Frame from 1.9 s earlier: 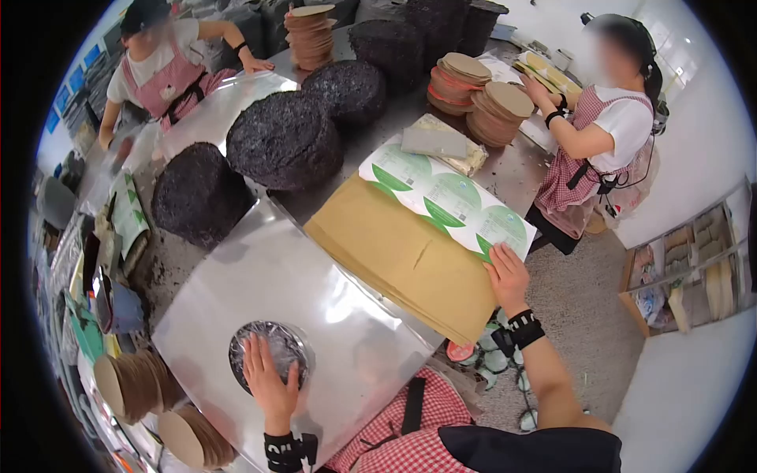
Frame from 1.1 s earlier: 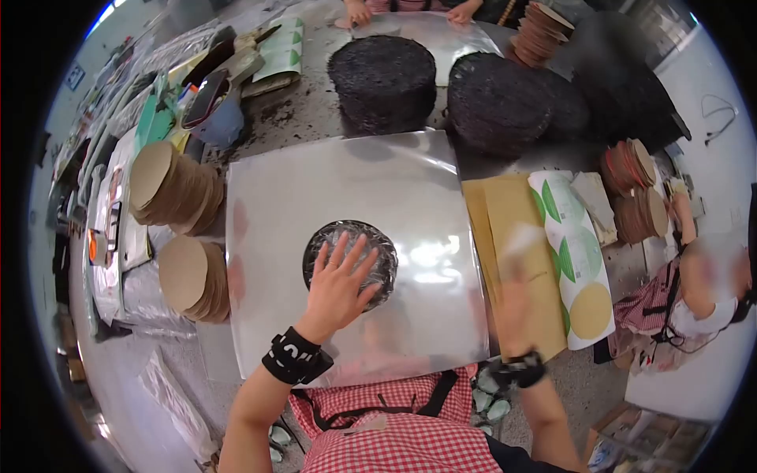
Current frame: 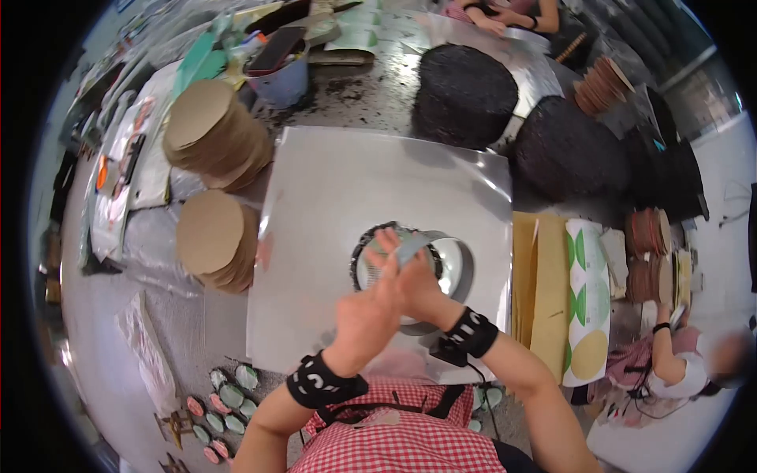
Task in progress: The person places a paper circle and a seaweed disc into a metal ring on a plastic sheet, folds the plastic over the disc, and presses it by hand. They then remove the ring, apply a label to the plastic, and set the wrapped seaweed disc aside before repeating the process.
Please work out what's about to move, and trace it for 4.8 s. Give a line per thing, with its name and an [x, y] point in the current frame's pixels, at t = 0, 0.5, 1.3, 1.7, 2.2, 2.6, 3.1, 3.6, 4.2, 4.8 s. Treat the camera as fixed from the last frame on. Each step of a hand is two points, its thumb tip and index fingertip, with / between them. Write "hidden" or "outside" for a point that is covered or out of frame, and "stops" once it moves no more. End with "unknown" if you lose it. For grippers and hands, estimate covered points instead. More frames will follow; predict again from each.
metal ring: [427, 280] [398, 315] [375, 293] [392, 259] stops
seaweed disc: [574, 140] [574, 140] [574, 140] [574, 140] [577, 139] [496, 178] [394, 252] [393, 254] [393, 261] [393, 261]
clear plastic sheet: hidden [347, 269] [376, 259] [390, 253] [390, 253] [390, 253] [390, 253] [390, 256] [392, 261] [401, 259]
brown paper circle: [209, 232] [209, 232] [209, 232] [207, 226] [208, 226] [399, 251] hidden hidden hidden hidden
left hand: [389, 295]/[393, 257] [363, 338]/[354, 313] [312, 360]/[313, 355] [223, 256]/[214, 246] [223, 255]/[220, 250] [387, 304]/[397, 290] [381, 292]/[368, 216] [381, 292]/[381, 233] [348, 348]/[343, 321] [389, 280]/[387, 269]
right hand: [378, 288]/[372, 246] [388, 320]/[379, 301] [397, 339]/[403, 308] [446, 417]/[435, 406] [554, 136]/[561, 142] [569, 198]/[569, 186] [420, 277]/[442, 214] [409, 251]/[411, 236] [426, 368]/[446, 321] [441, 412]/[449, 387]

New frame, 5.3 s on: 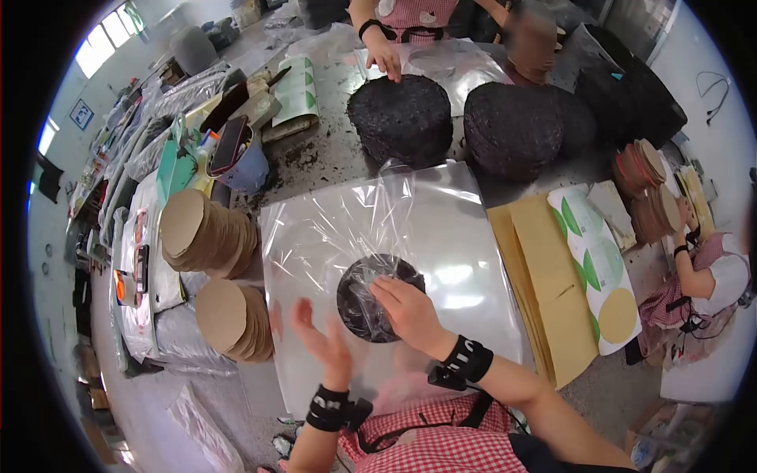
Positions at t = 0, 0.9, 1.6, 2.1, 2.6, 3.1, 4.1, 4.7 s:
metal ring: [381, 298] [381, 298] [381, 298] [381, 298] [381, 298] [381, 298] [409, 306] [398, 331]
round green label: [601, 265] [601, 265] [601, 265] [601, 267] [605, 265] [456, 278] [366, 292] hidden
clear plastic sheet: [367, 266] [377, 290] [379, 298] [379, 298] [379, 298] [379, 298] [374, 296] hidden
clear plastic sheet: hidden hidden hidden hidden hidden hidden [371, 280] [381, 295]
left hand: [330, 312]/[307, 295] [379, 301]/[362, 279] [404, 320]/[384, 280] [404, 318]/[385, 278] [403, 318]/[387, 279] [404, 318]/[391, 283] [365, 325]/[356, 297] [334, 400]/[329, 397]
right hand: [381, 304]/[374, 281] [374, 306]/[376, 300] [468, 285]/[468, 277] [591, 276]/[597, 269] [604, 267]/[604, 268] [460, 309]/[469, 273] [370, 324]/[352, 296] [423, 355]/[424, 331]

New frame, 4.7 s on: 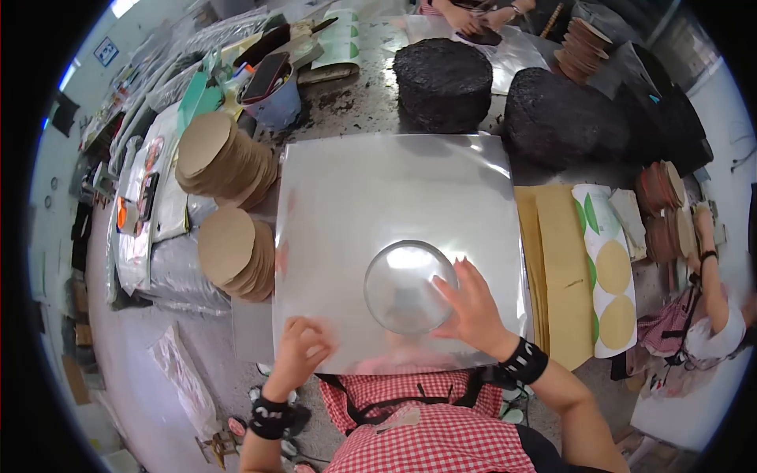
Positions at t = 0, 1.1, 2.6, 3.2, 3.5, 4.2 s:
metal ring: [410, 287] [400, 242] stops
seaweed disc: [559, 109] [559, 109] [395, 234] [394, 241] [393, 241] [400, 247]
left hand: [329, 352]/[325, 347] [241, 270]/[238, 259] [392, 279]/[377, 203] [389, 363]/[382, 347] [379, 394]/[377, 389] [415, 294]/[391, 263]
right hand: [433, 316]/[439, 290] [493, 379]/[485, 366] [421, 236]/[414, 199] [384, 275]/[368, 240] [378, 275]/[366, 240] [510, 265]/[527, 244]

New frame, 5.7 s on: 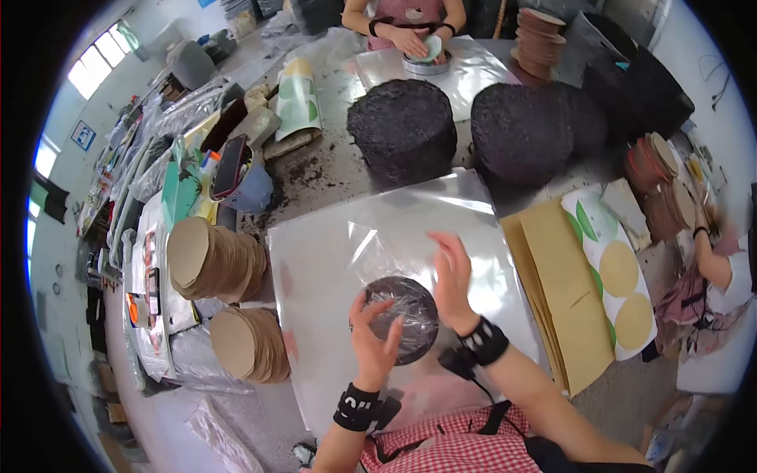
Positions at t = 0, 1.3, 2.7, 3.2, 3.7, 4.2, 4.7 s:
metal ring: [395, 320] [395, 320] [395, 320] [399, 329] [428, 356] [404, 359] [398, 312]
seaweed disc: [395, 320] [395, 320] [395, 320] [397, 331] [313, 467] hidden hidden
round green label: [595, 220] [597, 219] [384, 327] [386, 329] [310, 471] hidden hidden
clear plastic sheet: [393, 298] [396, 322] [396, 322] [397, 331] [313, 466] hidden hidden
left hand: [402, 325]/[366, 295] [420, 338]/[401, 304] [356, 349]/[350, 326] [362, 343]/[352, 322] [387, 384]/[372, 360] [348, 429]/[346, 424] [353, 421]/[350, 413]
right hand: [437, 249]/[430, 241] [579, 230]/[585, 222] [381, 349]/[367, 306] [384, 359]/[363, 328] [397, 373]/[391, 361] [441, 395]/[438, 371] [423, 367]/[418, 344]

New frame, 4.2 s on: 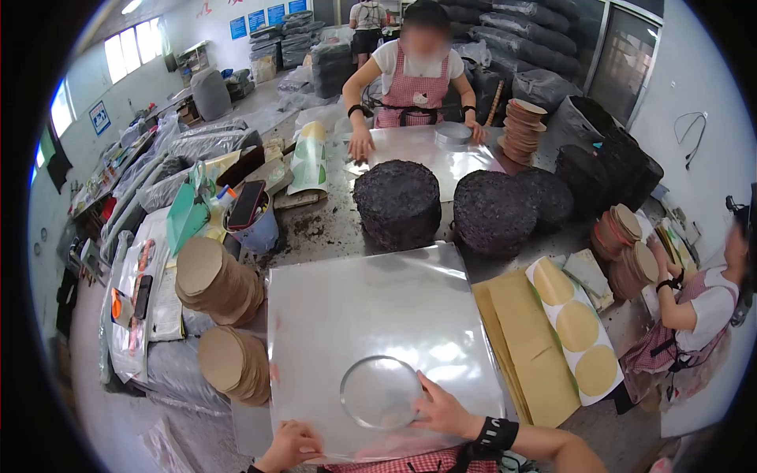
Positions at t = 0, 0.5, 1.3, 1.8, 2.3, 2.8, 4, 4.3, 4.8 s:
metal ring: [381, 393] [379, 351] stops
seaweed disc: [494, 202] [494, 202] [494, 203] [500, 206] [520, 233] [440, 319] [466, 296] [372, 337] [376, 343]
brown paper circle: [220, 359] [220, 359] [222, 355] [221, 355] [222, 353] [221, 354] [376, 339] hidden hidden
left hand: [321, 453]/[320, 448] [328, 443]/[326, 435] [239, 379]/[232, 365] [232, 373]/[231, 367] [231, 371]/[231, 370] [238, 375]/[237, 371] [379, 379]/[381, 369] [362, 397]/[362, 381] [368, 375]/[357, 325]
right hand: [412, 427]/[410, 404] [398, 398]/[394, 380] [474, 245]/[489, 218] [515, 206]/[512, 216] [557, 262]/[554, 249] [476, 332]/[463, 320] [475, 339]/[472, 320] [380, 391]/[374, 346] [391, 343]/[385, 313]

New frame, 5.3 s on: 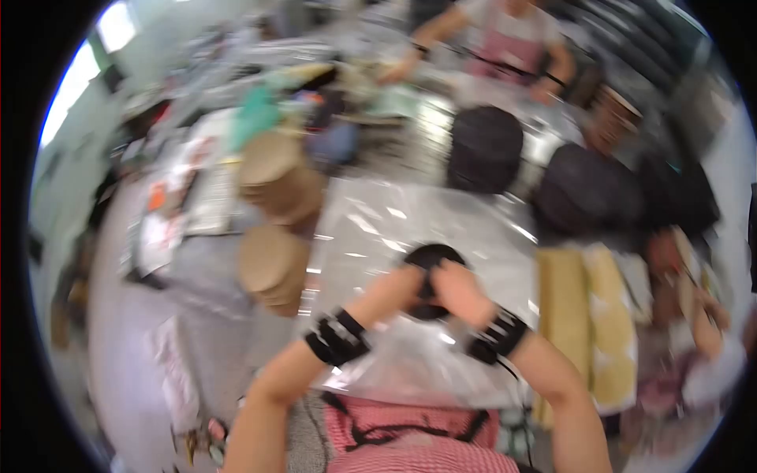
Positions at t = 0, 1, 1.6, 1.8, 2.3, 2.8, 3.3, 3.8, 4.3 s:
clear plastic sheet: [423, 287] [418, 286] [427, 279] [429, 280] [428, 279] [431, 273] [427, 285] [429, 292] [435, 292]
white label backing sheet: [612, 325] [612, 325] [612, 325] [612, 325] [612, 325] [612, 325] [612, 325] [612, 325] [602, 311]
left hand: [416, 302]/[414, 286] [402, 336]/[388, 283] [426, 315]/[421, 299] [430, 312]/[423, 295] [420, 304]/[420, 289] [413, 294]/[397, 266] [434, 292]/[424, 267] [445, 312]/[441, 271] [448, 314]/[443, 273]
right hand: [431, 300]/[437, 275] [408, 316]/[406, 272] [512, 333]/[518, 311] [509, 342]/[511, 314] [476, 360]/[489, 342] [443, 299]/[439, 279] [451, 269]/[442, 261] [440, 297]/[440, 286] [597, 326]/[599, 334]

